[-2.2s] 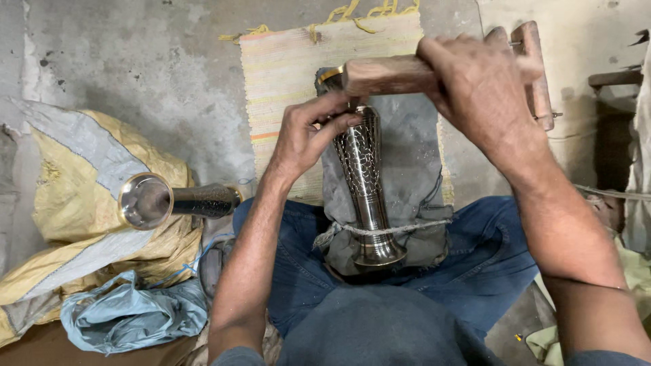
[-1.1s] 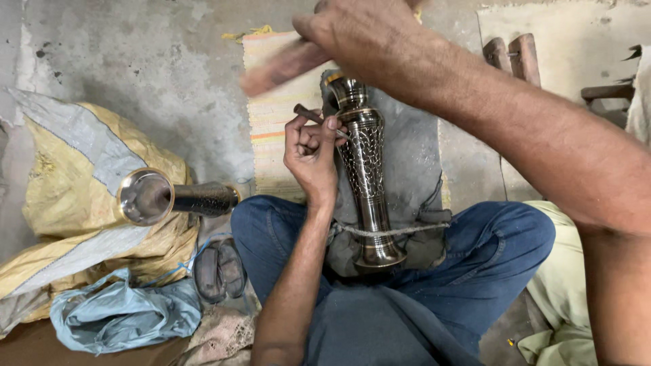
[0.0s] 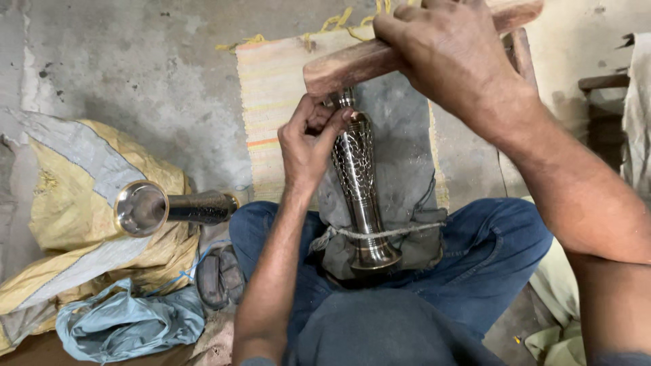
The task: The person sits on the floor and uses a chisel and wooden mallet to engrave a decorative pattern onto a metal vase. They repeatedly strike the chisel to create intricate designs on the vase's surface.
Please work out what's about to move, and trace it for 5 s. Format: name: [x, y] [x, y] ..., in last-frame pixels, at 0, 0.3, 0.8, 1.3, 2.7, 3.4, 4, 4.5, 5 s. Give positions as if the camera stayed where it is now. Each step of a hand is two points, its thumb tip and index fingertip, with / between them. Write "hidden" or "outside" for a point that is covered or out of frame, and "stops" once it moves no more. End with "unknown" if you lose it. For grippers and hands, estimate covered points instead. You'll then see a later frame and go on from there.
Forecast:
wooden mallet stick: [419, 45] [414, 54] [424, 53] [402, 46] [357, 113] [402, 132] [425, 128] [444, 134] [450, 161]
small metal chisel: [334, 107] [353, 96] [353, 105] [343, 105] [356, 181] [348, 191] [360, 176] [379, 168] [397, 173]
engraved metal vase: [357, 171] [357, 171] [357, 171] [357, 171] [360, 179] [371, 175] stops
left hand: [345, 112]/[329, 91] [357, 113]/[349, 90] [355, 120]/[356, 92] [347, 116]/[336, 90] [366, 187]/[350, 170] [358, 191]/[343, 196] [372, 184]/[356, 170] [384, 184]/[375, 158] [396, 190]/[397, 164]
right hand: [396, 55]/[395, 36] [419, 79]/[426, 48] [414, 72]/[430, 48] [405, 61]/[413, 42] [327, 143]/[348, 76] [397, 132]/[384, 113] [417, 135]/[419, 117] [435, 142]/[447, 126] [447, 164]/[455, 149]

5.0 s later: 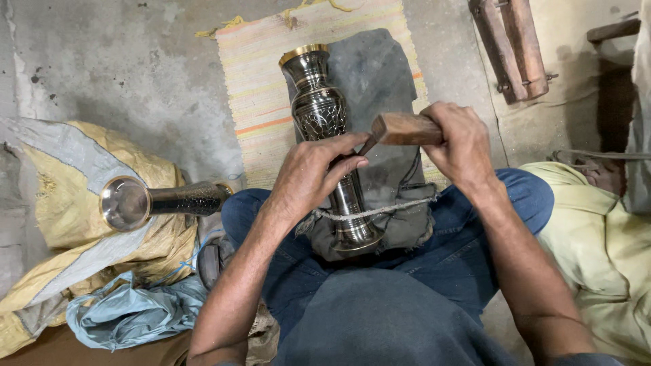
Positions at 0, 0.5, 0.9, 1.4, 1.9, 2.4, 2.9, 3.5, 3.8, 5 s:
wooden mallet stick: [425, 130] [395, 97] [344, 100] [339, 70] [327, 74] [332, 80] [355, 41] outside [411, 36] [416, 70]
small metal chisel: [365, 147] [332, 145] [312, 170] [277, 180] [285, 175] [276, 128] [295, 83] [303, 82] [325, 69] [303, 74]
left hand: [364, 164]/[365, 137] [342, 160]/[326, 141] [323, 169]/[305, 165] [286, 177]/[276, 175] [293, 172]/[283, 171] [286, 129]/[276, 120] [310, 89]/[287, 72] [314, 88]/[293, 68] [332, 82]/[322, 50] [311, 86]/[298, 54]
right hand: [424, 134]/[430, 117] [390, 105]/[394, 89] [331, 113]/[316, 79] [315, 109]/[319, 42] [310, 114]/[320, 41] [306, 116]/[315, 31] [352, 63]/[345, 17] [365, 11]/outside [403, 47]/[412, 18] [406, 85]/[413, 61]

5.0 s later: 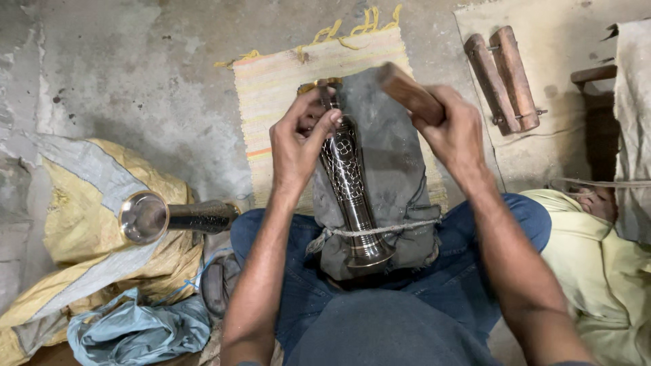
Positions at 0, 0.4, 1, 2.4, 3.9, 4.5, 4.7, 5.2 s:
wooden mallet stick: [425, 104] [391, 53] [377, 50] [427, 133] [362, 51] [432, 100] [446, 117] [404, 120]
small metal chisel: [328, 104] [322, 106] [315, 117] [370, 126] [315, 118] [358, 114] [363, 124] [316, 112]
left hand: [335, 114]/[324, 86] [330, 115]/[315, 93] [326, 118]/[307, 110] [364, 140]/[374, 116] [326, 123]/[309, 107] [354, 135]/[354, 104] [357, 142]/[365, 117] [329, 125]/[322, 102]
right hand: [416, 116]/[423, 96] [385, 60]/[387, 37] [360, 44]/[357, 38] [426, 138]/[440, 125] [348, 52]/[342, 42] [422, 110]/[431, 94] [426, 126]/[439, 115] [413, 131]/[417, 113]

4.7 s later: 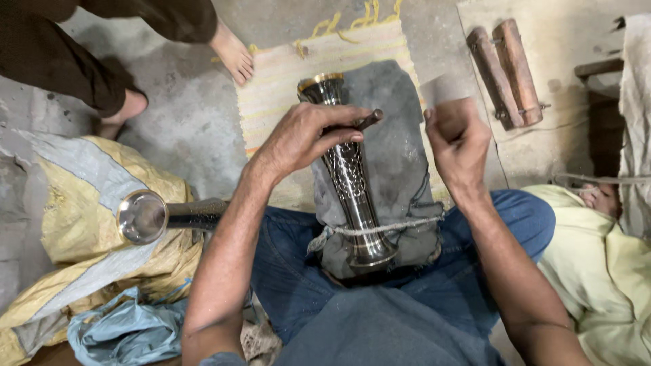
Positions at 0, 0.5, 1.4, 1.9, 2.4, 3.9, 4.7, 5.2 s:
wooden mallet stick: [450, 114] [406, 116] [323, 59] [317, 67] [409, 59] [391, 99] [315, 70] [303, 78]
small metal chisel: [366, 121] [318, 110] [305, 126] [303, 135] [330, 116] [309, 126] [303, 140] [304, 140]
left hand: [360, 140]/[368, 114] [331, 123]/[324, 99] [314, 129]/[300, 119] [315, 134]/[298, 131] [334, 126]/[324, 105] [319, 131]/[307, 111] [310, 139]/[294, 134] [316, 141]/[301, 141]
right hand: [430, 123]/[443, 112] [416, 128]/[419, 110] [330, 52]/[314, 41] [318, 67]/[310, 54] [399, 69]/[398, 43] [388, 97]/[385, 83] [330, 63]/[305, 46] [314, 61]/[299, 49]

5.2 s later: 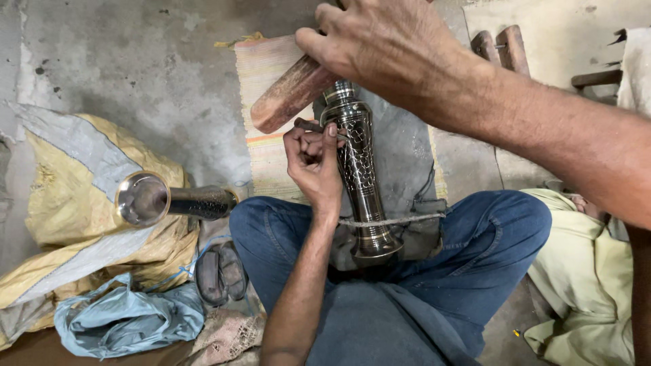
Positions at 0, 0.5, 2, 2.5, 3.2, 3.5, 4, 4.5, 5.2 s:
wooden mallet stick: [331, 63] [381, 58] [449, 136] [456, 146] [438, 146] [415, 101] [377, 75] [428, 61] [443, 127]
small metal chisel: [318, 129] [330, 123] [387, 129] [393, 151] [345, 137] [322, 132] [324, 141] [340, 120] [387, 121]
left hand: [331, 130]/[315, 129] [339, 126]/[325, 115] [374, 145]/[386, 121] [372, 157]/[393, 144] [348, 141]/[351, 123] [334, 136]/[321, 132] [336, 141]/[319, 138] [349, 129]/[339, 113] [381, 141]/[387, 116]
right hand: [343, 47]/[331, 33] [369, 51]/[361, 39] [445, 134]/[459, 125] [438, 132]/[451, 137] [429, 124]/[444, 124] [407, 100]/[409, 84] [367, 70]/[347, 54] [408, 65]/[414, 54] [438, 133]/[452, 123]

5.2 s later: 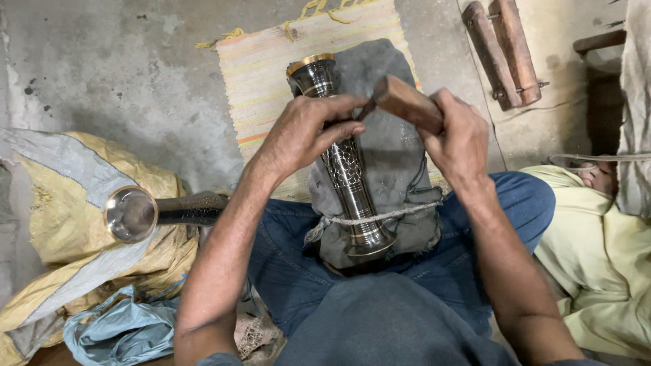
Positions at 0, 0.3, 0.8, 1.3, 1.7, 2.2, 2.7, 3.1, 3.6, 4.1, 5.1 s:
wooden mallet stick: [427, 112] [447, 130] [435, 154] [429, 130] [444, 129] [431, 88] [410, 58] [404, 57] [422, 75] [443, 119] [350, 88]
small metal chisel: [364, 112] [376, 127] [376, 157] [374, 113] [385, 132] [347, 108] [317, 122] [321, 117] [355, 102] [382, 118] [271, 115]
left hand: [359, 133]/[365, 106] [363, 145]/[377, 123] [352, 163]/[372, 147] [366, 133]/[375, 104] [368, 144]/[383, 124] [353, 123]/[345, 95] [329, 126]/[311, 118] [335, 124]/[318, 125] [358, 121]/[350, 96] [373, 140]/[381, 116] [282, 117]/[273, 101]
right hand: [422, 119]/[436, 107] [430, 137]/[442, 131] [423, 138]/[438, 138] [419, 138]/[427, 115] [430, 136]/[444, 127] [422, 93]/[434, 71] [381, 63]/[381, 49] [391, 59]/[394, 43] [416, 91]/[425, 64] [427, 133]/[439, 122] [324, 123]/[339, 45]

